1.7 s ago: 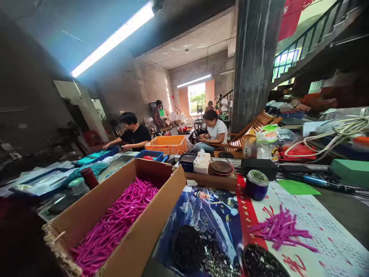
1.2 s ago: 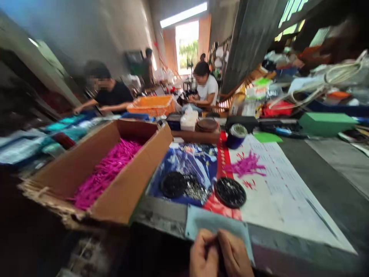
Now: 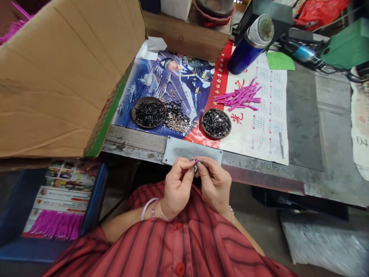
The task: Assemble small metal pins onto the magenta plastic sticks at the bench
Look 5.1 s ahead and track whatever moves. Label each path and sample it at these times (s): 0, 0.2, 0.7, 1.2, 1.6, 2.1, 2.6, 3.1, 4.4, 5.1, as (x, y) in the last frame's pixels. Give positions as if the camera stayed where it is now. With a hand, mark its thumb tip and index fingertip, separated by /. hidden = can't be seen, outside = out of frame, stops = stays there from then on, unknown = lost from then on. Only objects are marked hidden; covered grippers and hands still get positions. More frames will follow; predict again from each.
left hand: (194, 169)/(197, 166) (193, 168)/(196, 166) (192, 165)/(195, 164) (195, 167)/(197, 167) (196, 167)/(198, 165) (191, 164)/(193, 162) (190, 167)/(192, 165) (187, 170)/(190, 168) stops
right hand: (199, 164)/(193, 163) (196, 163)/(193, 167) (197, 158)/(194, 170) (200, 158)/(197, 169) (206, 160)/(199, 174) (194, 162)/(195, 162) (193, 163)/(195, 166) (190, 165)/(190, 170) (187, 161)/(188, 175) (191, 159)/(194, 179)

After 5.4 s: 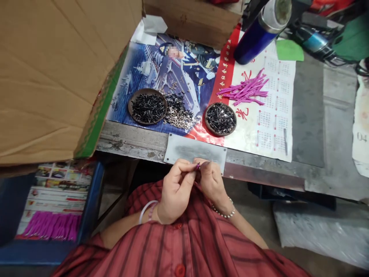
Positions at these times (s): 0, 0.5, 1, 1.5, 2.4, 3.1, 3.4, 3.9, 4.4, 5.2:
magenta plastic stick: (198, 165) (198, 166) (196, 167) (198, 166) (193, 161) (185, 156) (182, 155) (178, 152) (188, 152) (205, 153)
left hand: (195, 173)/(198, 170) (194, 172)/(198, 170) (193, 172)/(197, 167) (195, 171)/(198, 168) (189, 167)/(193, 165) (191, 167)/(192, 166) (193, 169)/(196, 169) (171, 155)/(179, 155) (194, 149)/(200, 152) (203, 156)/(203, 160)
right hand: (206, 162)/(203, 180) (196, 166)/(199, 172) (215, 153)/(210, 161) (208, 155)/(198, 176) (192, 163)/(193, 166) (194, 156)/(194, 170) (198, 157)/(199, 173) (237, 148)/(230, 154) (239, 168)/(237, 175) (216, 161)/(212, 161)

